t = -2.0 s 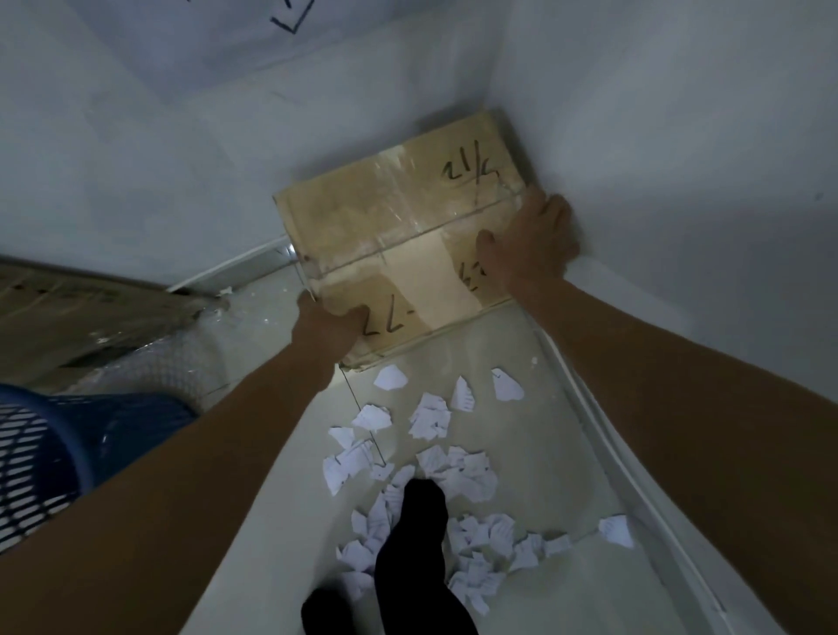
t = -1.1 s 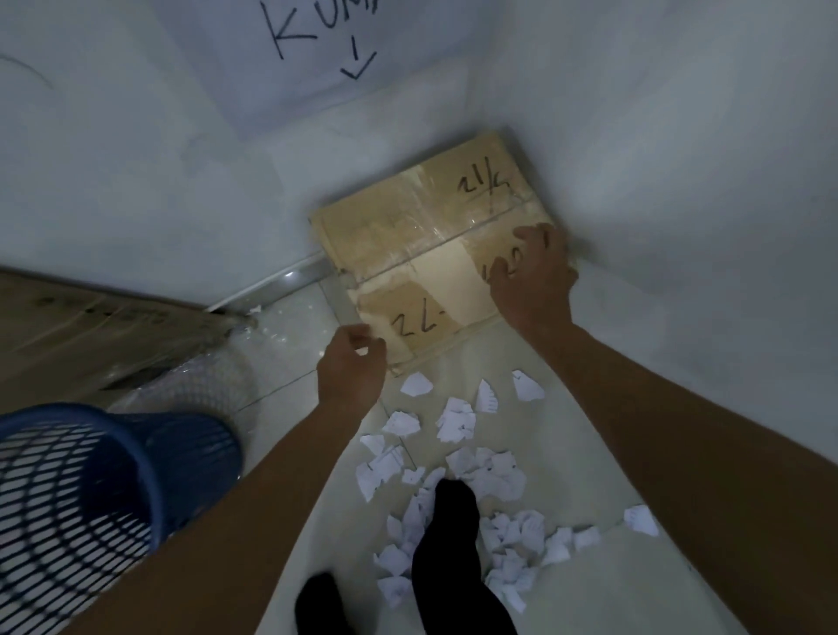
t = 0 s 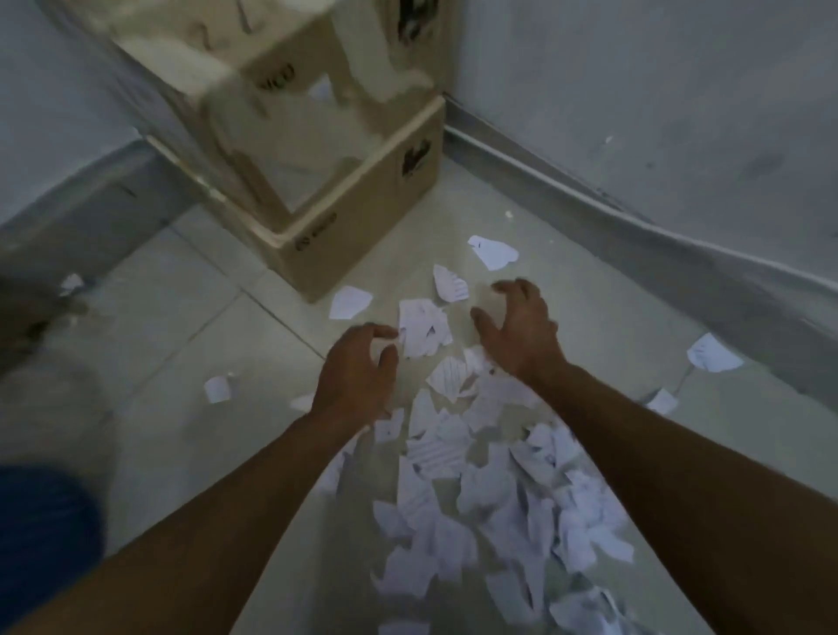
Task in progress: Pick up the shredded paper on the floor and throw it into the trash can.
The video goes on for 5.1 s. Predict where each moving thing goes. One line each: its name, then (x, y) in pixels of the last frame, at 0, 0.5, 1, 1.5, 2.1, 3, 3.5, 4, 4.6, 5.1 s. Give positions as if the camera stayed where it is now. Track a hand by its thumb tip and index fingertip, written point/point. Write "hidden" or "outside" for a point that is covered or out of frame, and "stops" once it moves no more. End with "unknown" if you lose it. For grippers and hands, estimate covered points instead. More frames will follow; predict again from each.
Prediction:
bunch of white paper scraps: (422, 334) (408, 331) (368, 374) (383, 377) (377, 378) (367, 373) (391, 383) (384, 359) (284, 327) outside
left hand: (389, 344)/(397, 332) (394, 316)/(389, 288) (300, 348)/(267, 325) (357, 350)/(355, 323) (361, 403)/(354, 356) (360, 376)/(360, 349) (392, 406)/(385, 368) (385, 369)/(383, 371) (231, 345)/(254, 338) outside
right hand: (475, 308)/(497, 284) (425, 303)/(434, 278) (393, 354)/(400, 316) (374, 404)/(395, 327) (386, 413)/(397, 350) (344, 424)/(367, 356) (372, 435)/(399, 358) (371, 386)/(374, 372) (255, 381)/(264, 384) outside

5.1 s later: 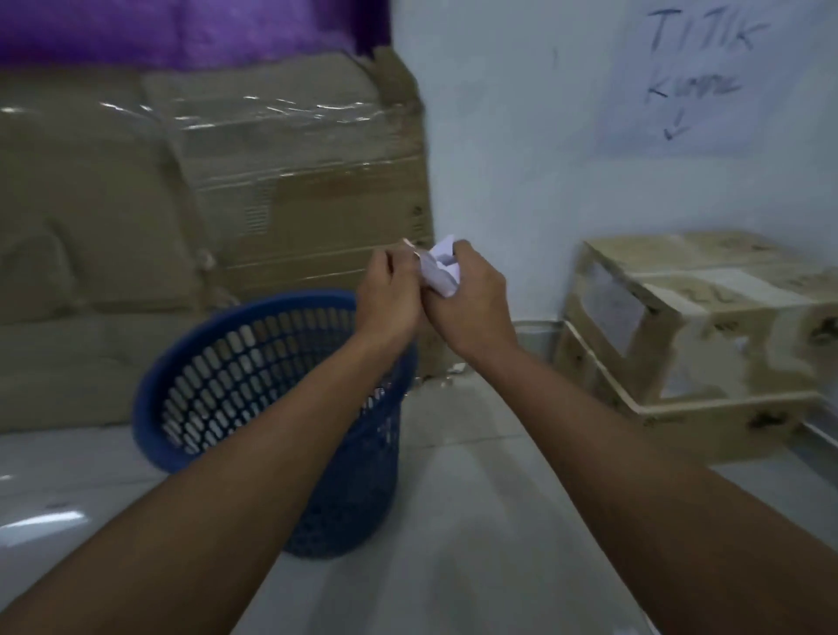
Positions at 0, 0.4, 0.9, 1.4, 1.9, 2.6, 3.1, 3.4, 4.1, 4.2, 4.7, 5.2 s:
bunch of white paper scraps: (439, 267) (332, 327) (334, 468) (334, 468) hidden hidden hidden hidden hidden hidden hidden hidden
left hand: (405, 255)/(417, 262) (274, 319)/(266, 304) (319, 298)/(331, 293) (576, 368)/(589, 369) outside outside outside outside outside outside outside outside
right hand: (416, 271)/(439, 280) (303, 324)/(335, 303) (369, 287)/(362, 290) (583, 372)/(578, 374) outside outside outside outside outside outside outside outside

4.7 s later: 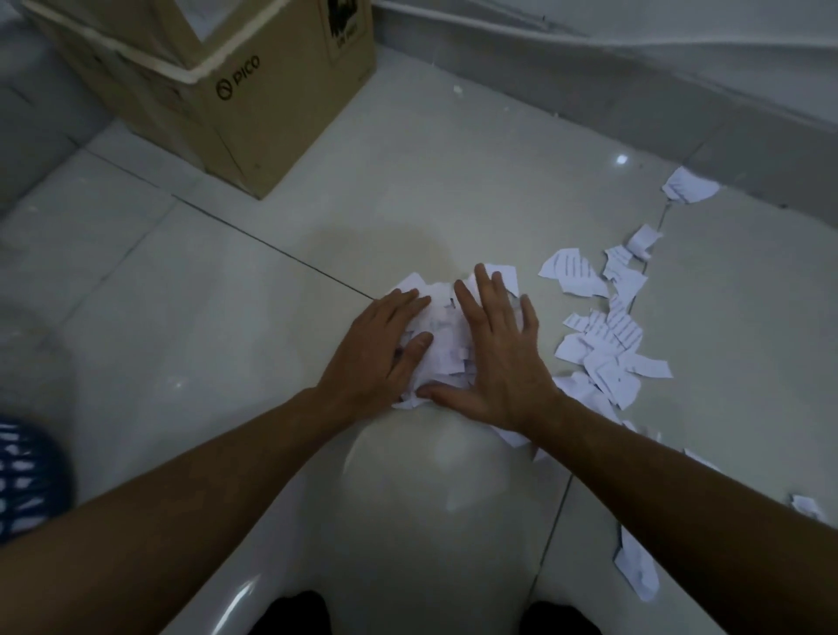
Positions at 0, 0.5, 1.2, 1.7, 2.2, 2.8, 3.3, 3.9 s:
bunch of white paper scraps: (443, 338) (408, 333) (342, 259) hidden hidden outside hidden hidden
left hand: (425, 336)/(422, 299) (397, 318)/(390, 292) (294, 221)/(321, 240) unknown
right hand: (418, 381)/(458, 283) (395, 349)/(400, 312) (330, 273)/(317, 260) unknown

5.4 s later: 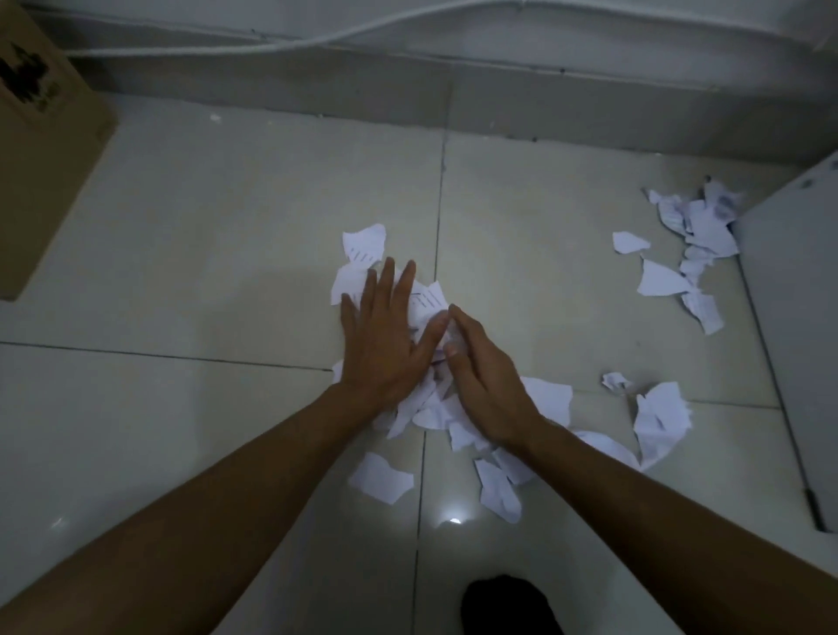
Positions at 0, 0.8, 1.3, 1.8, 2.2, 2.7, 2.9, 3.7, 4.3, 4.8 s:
bunch of white paper scraps: (416, 334) (398, 311) (390, 306) (388, 308) (325, 311) outside hidden hidden hidden hidden
left hand: (445, 313)/(411, 263) (426, 356)/(408, 288) (411, 315)/(390, 301) (392, 313)/(379, 288) (314, 315)/(301, 322) outside unknown
right hand: (447, 341)/(449, 311) (435, 331)/(418, 301) (374, 233)/(356, 207) (404, 254)/(390, 239) (348, 244)/(329, 246) outside unknown

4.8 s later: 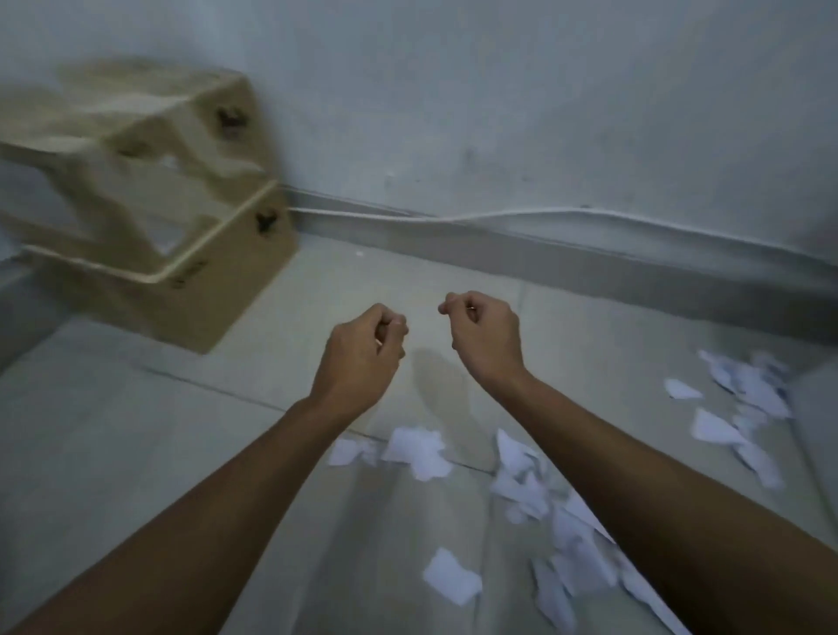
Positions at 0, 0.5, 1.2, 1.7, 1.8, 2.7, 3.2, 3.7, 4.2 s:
bunch of white paper scraps: (740, 406) (740, 406) (740, 406) (708, 403) (698, 405) (699, 439) (693, 442) (651, 430) (624, 436)
left hand: (398, 317)/(402, 336) (436, 453)/(417, 420) (632, 431)/(624, 409) (698, 391)/(678, 362) (699, 392)/(676, 362) (667, 390)/(658, 363) (685, 421)/(684, 396) (688, 422)/(689, 407) (644, 396)/(640, 386)
right hand: (454, 293)/(438, 312) (555, 486)/(564, 459) (704, 417)/(713, 403) (711, 368)/(710, 361) (714, 364)/(716, 355) (683, 381)/(678, 392) (715, 438)/(736, 395) (656, 424)/(658, 373) (662, 418)/(664, 426)

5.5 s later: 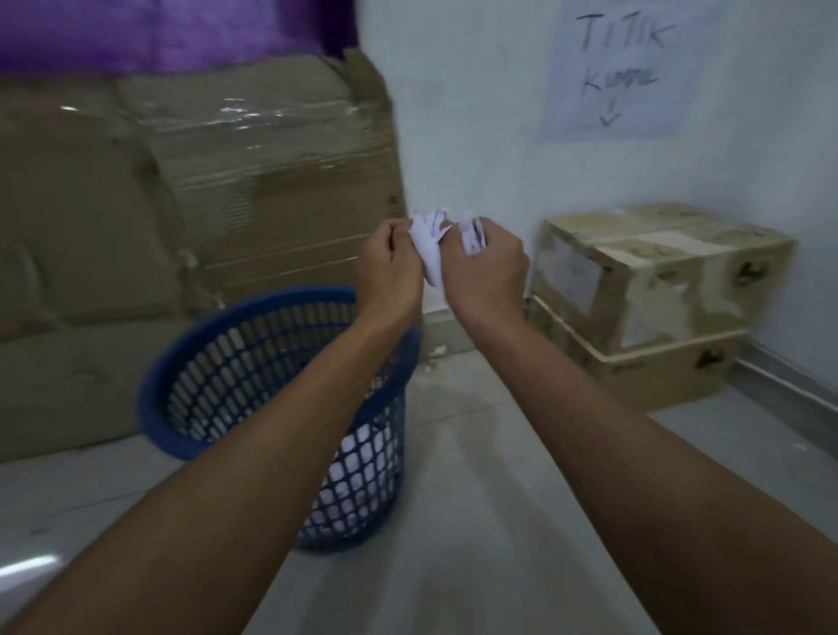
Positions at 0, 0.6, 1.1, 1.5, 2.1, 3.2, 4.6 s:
bunch of white paper scraps: (439, 240) (371, 479) (371, 479) (371, 479) hidden hidden hidden
left hand: (399, 227)/(422, 238) (256, 263)/(279, 264) (430, 254)/(443, 259) (649, 393)/(655, 421) outside outside outside
right hand: (460, 221)/(469, 261) (284, 268)/(316, 262) (471, 272)/(464, 294) (702, 396)/(697, 424) outside outside outside

